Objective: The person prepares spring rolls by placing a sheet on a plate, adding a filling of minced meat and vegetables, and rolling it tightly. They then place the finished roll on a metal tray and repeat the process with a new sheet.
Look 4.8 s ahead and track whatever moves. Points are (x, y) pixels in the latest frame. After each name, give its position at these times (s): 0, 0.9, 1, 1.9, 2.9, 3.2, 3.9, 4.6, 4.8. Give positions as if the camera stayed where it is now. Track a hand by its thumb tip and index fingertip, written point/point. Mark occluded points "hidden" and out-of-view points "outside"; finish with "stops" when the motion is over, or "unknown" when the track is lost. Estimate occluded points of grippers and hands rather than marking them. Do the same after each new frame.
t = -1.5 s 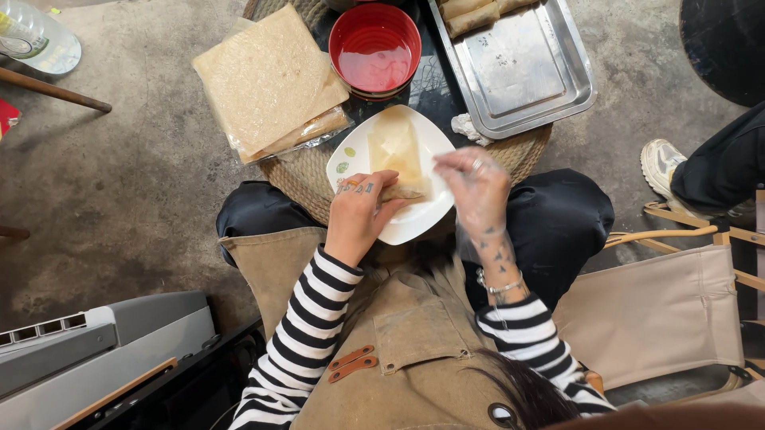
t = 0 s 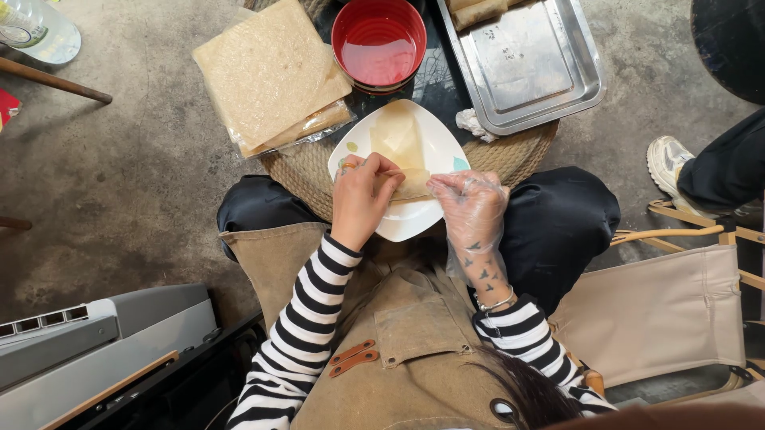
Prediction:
spring roll in a thin pale wrapper: (404, 179) (400, 178) (399, 177) (394, 180) (393, 173) (394, 173) (391, 169) (381, 172) (383, 169)
left hand: (403, 178)/(395, 177) (395, 171)/(391, 171) (395, 171)/(391, 171) (382, 178)/(377, 150) (391, 177)/(386, 178) (392, 174)/(389, 173) (391, 186)/(382, 167) (363, 155)/(372, 137) (379, 174)/(374, 153)
right hand: (427, 183)/(435, 180) (417, 173)/(429, 178) (417, 173)/(430, 179) (394, 172)/(392, 165) (396, 186)/(400, 173) (398, 176)/(402, 164) (395, 179)/(399, 170) (375, 182)/(377, 167) (376, 184)/(378, 167)

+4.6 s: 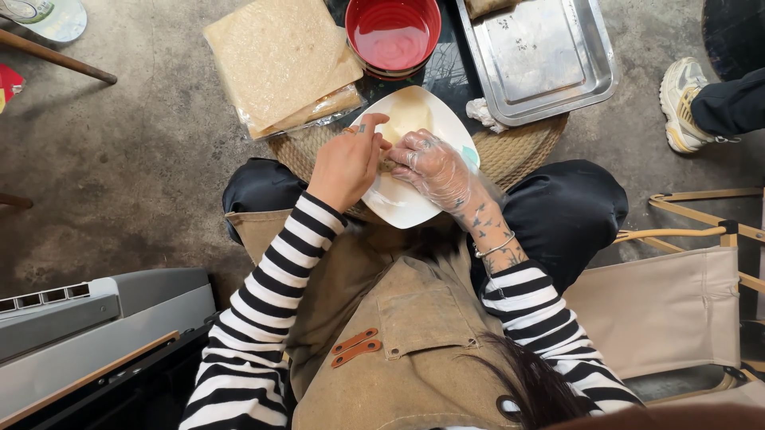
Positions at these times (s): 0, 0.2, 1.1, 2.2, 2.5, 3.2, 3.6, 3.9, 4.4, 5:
spring roll in a thin pale wrapper: (392, 159) (395, 156) (407, 157) (407, 147) (409, 145) (419, 156) (419, 157) (420, 157) (408, 162) (407, 156)
left hand: (376, 140)/(385, 123) (390, 161)/(387, 139) (398, 160)/(403, 144) (405, 151)/(402, 145) (404, 140)/(404, 137) (420, 161)/(419, 151) (419, 167)/(414, 156) (419, 167)/(413, 158) (410, 179)/(400, 141) (405, 162)/(400, 154)
right hand: (386, 170)/(388, 155) (386, 171)/(389, 154) (412, 159)/(413, 150) (410, 152)/(415, 145) (414, 144)/(419, 138) (441, 113)/(439, 106) (421, 135)/(423, 126) (432, 137)/(454, 106) (405, 177)/(413, 157) (412, 161)/(415, 149)

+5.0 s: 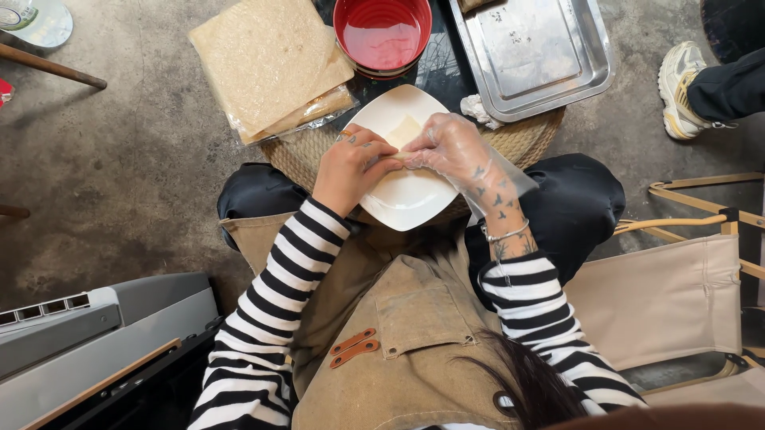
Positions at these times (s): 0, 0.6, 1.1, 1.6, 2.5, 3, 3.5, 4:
spring roll in a thin pale wrapper: (400, 158) (404, 159) (407, 147) (409, 145) (412, 130) (402, 114) (440, 121) (495, 101)
left hand: (399, 164)/(393, 155) (400, 160)/(393, 154) (408, 155)/(410, 152) (405, 145)/(405, 142) (406, 124)/(404, 118) (398, 116)/(389, 105) (440, 136)/(436, 125) (459, 112)/(461, 93)
right hand: (406, 162)/(408, 150) (402, 169)/(406, 152) (408, 152)/(415, 138) (405, 155)/(412, 147) (415, 140)/(419, 130) (413, 131)/(418, 115) (442, 134)/(448, 112) (494, 108)/(499, 85)

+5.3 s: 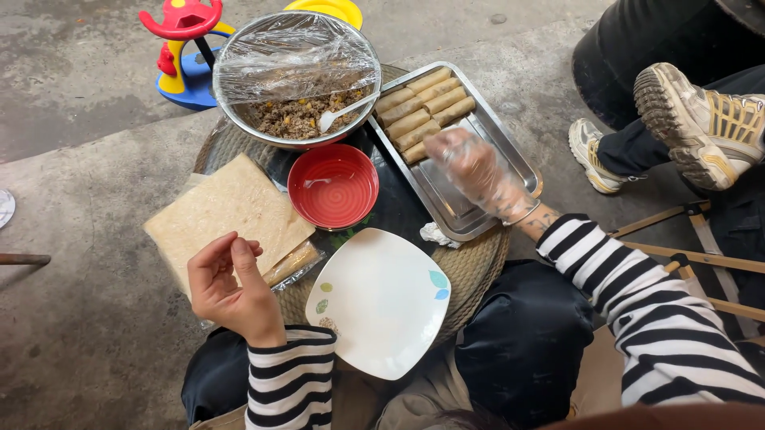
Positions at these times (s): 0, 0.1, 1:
right hand: (435, 144)/(422, 133) (423, 139)/(417, 119) (382, 131)/(374, 80)

